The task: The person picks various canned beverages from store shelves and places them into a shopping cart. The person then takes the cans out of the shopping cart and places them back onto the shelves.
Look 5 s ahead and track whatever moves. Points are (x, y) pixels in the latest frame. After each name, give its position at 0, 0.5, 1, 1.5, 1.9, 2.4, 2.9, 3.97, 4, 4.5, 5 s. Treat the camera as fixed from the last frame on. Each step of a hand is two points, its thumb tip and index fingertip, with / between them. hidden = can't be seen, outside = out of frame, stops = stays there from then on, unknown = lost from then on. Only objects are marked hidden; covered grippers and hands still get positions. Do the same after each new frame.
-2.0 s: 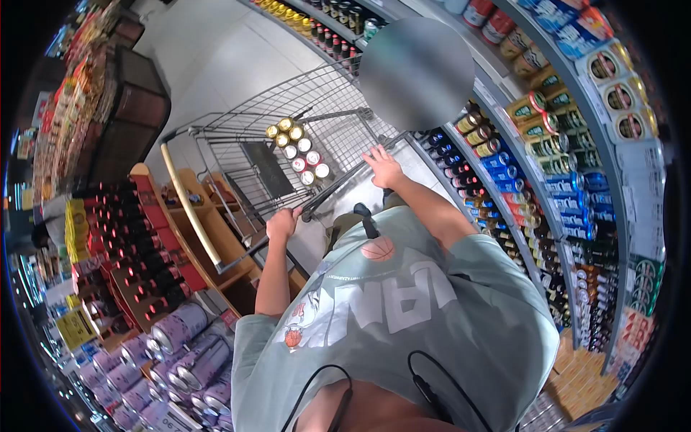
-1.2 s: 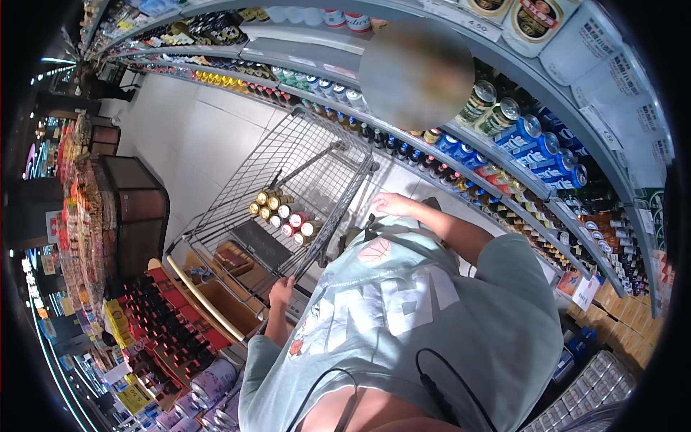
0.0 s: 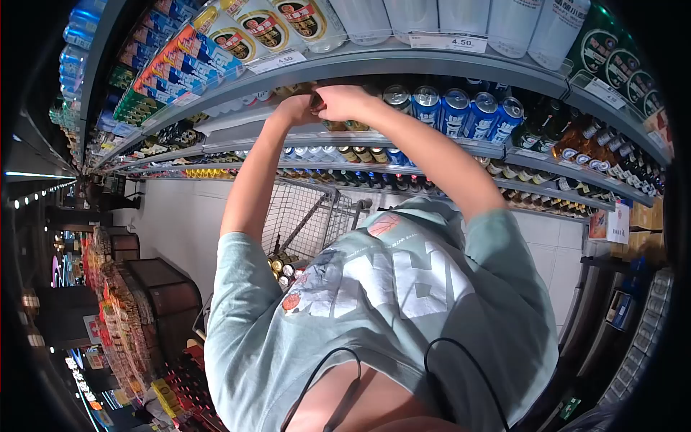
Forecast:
gold can with red rim: (316, 106) (326, 111) (266, 154) (266, 245) (267, 244) (271, 248) stops
gold can with red rim: (354, 121) (355, 117) (291, 127) (271, 225) (277, 233) stops
left hand: (321, 122)/(321, 109) (321, 118)/(320, 90) (262, 164)/(246, 145) (261, 252)/(250, 242) (266, 250)/(259, 242) (268, 253)/(263, 246) (270, 254)/(261, 246) (284, 256)/(281, 250) (286, 256)/(284, 250) (364, 245)/(365, 237) (359, 115)/(354, 91)
right hand: (322, 115)/(318, 96) (340, 114)/(337, 99) (282, 136)/(262, 123) (265, 228)/(253, 223) (273, 237)/(262, 233) (277, 241)/(266, 240) (277, 243)/(263, 241) (289, 246)/(276, 236) (292, 245)/(280, 236) (385, 229)/(380, 217) (411, 129)/(404, 108)

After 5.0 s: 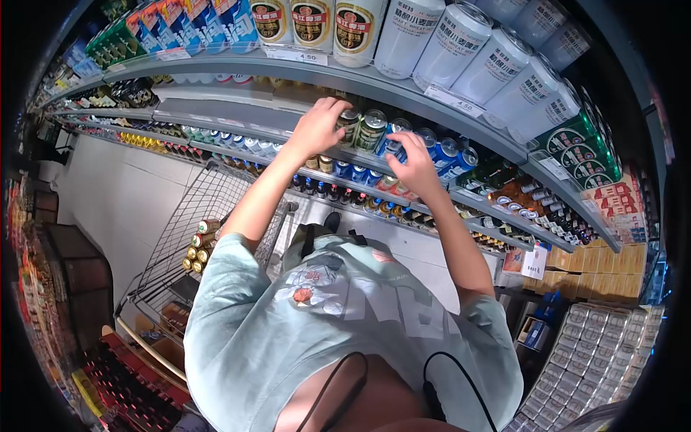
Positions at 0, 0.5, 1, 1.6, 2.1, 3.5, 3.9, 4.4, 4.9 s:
olive green beer can: (347, 125) (351, 130) (349, 125) (283, 175) (221, 240) (213, 244) stops
olive green beer can: (370, 130) (370, 132) (365, 132) (313, 170) (231, 226) (221, 232) stops
left hand: (343, 130)/(348, 107) (338, 132)/(362, 106) (337, 139)/(345, 112) (281, 204)/(264, 177) (219, 260)/(203, 243) (205, 246)/(198, 240) (207, 247)/(199, 240) (209, 250)/(199, 244) (218, 267)/(223, 268)
right hand: (390, 156)/(391, 137) (366, 140)/(370, 102) (366, 143)/(365, 114) (323, 188)/(303, 160) (236, 242)/(210, 227) (215, 239)/(207, 227) (214, 239)/(206, 226) (217, 241)/(210, 223) (230, 250)/(233, 253)

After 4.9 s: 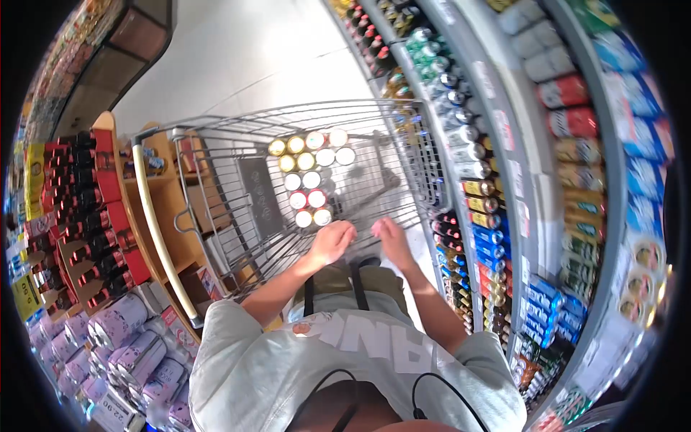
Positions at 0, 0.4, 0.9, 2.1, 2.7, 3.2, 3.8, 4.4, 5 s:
blue beer can: (543, 289) (543, 289) (543, 289) (548, 294) (547, 298) (512, 328) (391, 285) (343, 198) (337, 180)
blue beer can: (539, 303) (539, 303) (539, 303) (544, 303) (546, 308) (528, 330) (434, 291) (362, 187) (352, 177)
left hand: (350, 230)/(352, 235) (441, 299)/(437, 302) (440, 381)/(438, 380) (546, 308)/(568, 300) (544, 314)/(564, 308) (508, 350)/(530, 348) (389, 314)/(401, 305) (335, 212)/(340, 191) (329, 185)/(331, 167)
right hand: (378, 225)/(375, 228) (426, 332)/(421, 331) (435, 375)/(432, 372) (543, 322)/(565, 304) (544, 327)/(565, 315) (521, 355)/(543, 348) (437, 321)/(452, 308) (364, 200)/(365, 175) (349, 183)/(355, 165)

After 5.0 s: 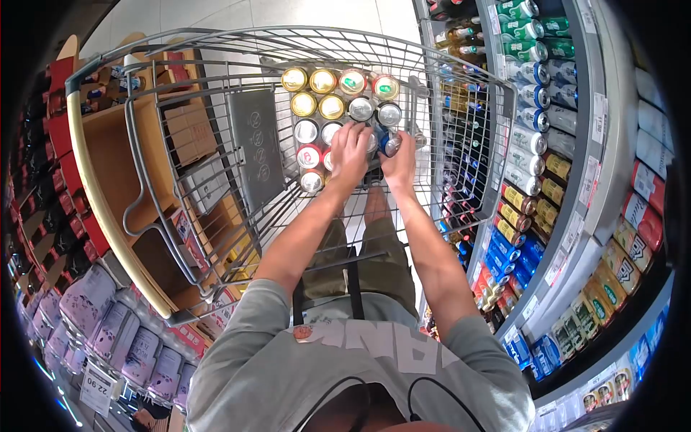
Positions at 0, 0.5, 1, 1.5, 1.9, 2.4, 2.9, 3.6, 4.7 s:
blue beer can: (521, 350) (521, 350) (521, 350) (521, 350) (521, 350) (521, 350) (521, 352) (521, 348) (446, 364)
blue beer can: (514, 359) (514, 359) (514, 359) (514, 359) (514, 359) (514, 359) (515, 360) (514, 352) (467, 358)
left hand: (359, 150)/(370, 128) (359, 146)/(363, 123) (370, 169)/(371, 148) (413, 259)/(406, 257) (456, 359)/(455, 352) (473, 386)/(481, 383) (513, 371)/(533, 364) (515, 365)/(530, 359) (438, 385)/(460, 390)
right hand: (384, 151)/(400, 132) (376, 145)/(399, 127) (382, 155)/(413, 135) (451, 278)/(442, 276) (428, 353)/(424, 353) (460, 383)/(467, 382) (513, 377)/(522, 383) (513, 366)/(525, 370) (454, 383)/(485, 378)

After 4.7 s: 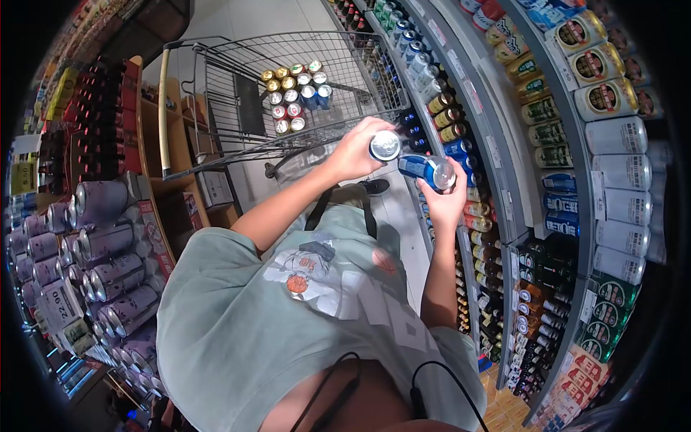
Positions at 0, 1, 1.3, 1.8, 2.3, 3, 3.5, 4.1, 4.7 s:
blue beer can: (384, 146) (319, 109) (317, 109) stops
blue beer can: (426, 170) (334, 101) (333, 108) stops
left hand: (384, 161)/(392, 129) (308, 105)/(313, 91) (307, 105)/(312, 93) (307, 108)/(311, 97) (308, 109)/(311, 96) (312, 112)/(318, 107) (399, 233)/(405, 232) (451, 278)/(463, 263) (605, 288)/(615, 286)
right hand: (419, 181)/(447, 157) (328, 99)/(341, 86) (328, 108)/(338, 96) (320, 110)/(333, 99) (318, 114)/(334, 101) (346, 113)/(356, 105) (387, 272)/(394, 267) (401, 306)/(408, 303) (559, 327)/(570, 318)

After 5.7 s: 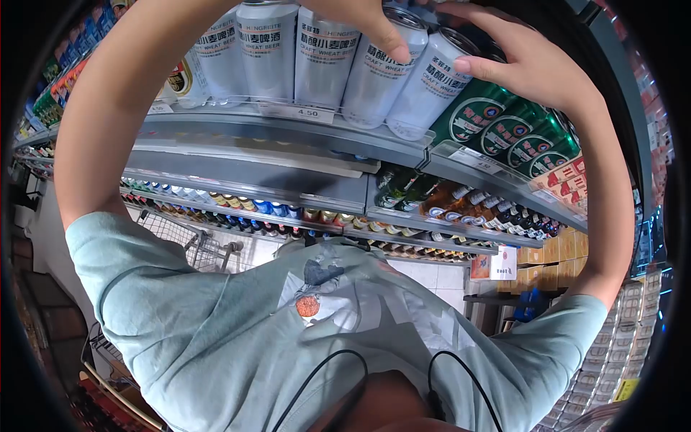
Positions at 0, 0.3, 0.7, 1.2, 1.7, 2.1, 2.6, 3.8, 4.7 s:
white wheat beer can: (383, 70) (385, 71) (383, 72) (384, 70) (403, 63) (325, 203) (183, 345) (190, 312) (196, 307)
white wheat beer can: (432, 86) (432, 84) (430, 84) (432, 85) (467, 89) (460, 263) (295, 369) (177, 299) (196, 294)
left hand: (410, 72)/(409, 2) (388, 78)/(390, 27) (386, 74)/(397, 38) (381, 73)/(392, 31) (397, 86)/(424, 23) (295, 381)/(308, 272) (175, 408)/(158, 381) (174, 330)/(167, 314) (182, 314)/(178, 309)
right hand: (453, 63)/(453, 9) (443, 70)/(433, 24) (457, 87)/(440, 49) (471, 98)/(450, 44) (521, 126)/(505, 45) (496, 361)/(530, 257) (313, 416)/(261, 391) (172, 307)/(158, 297) (190, 305)/(183, 289)

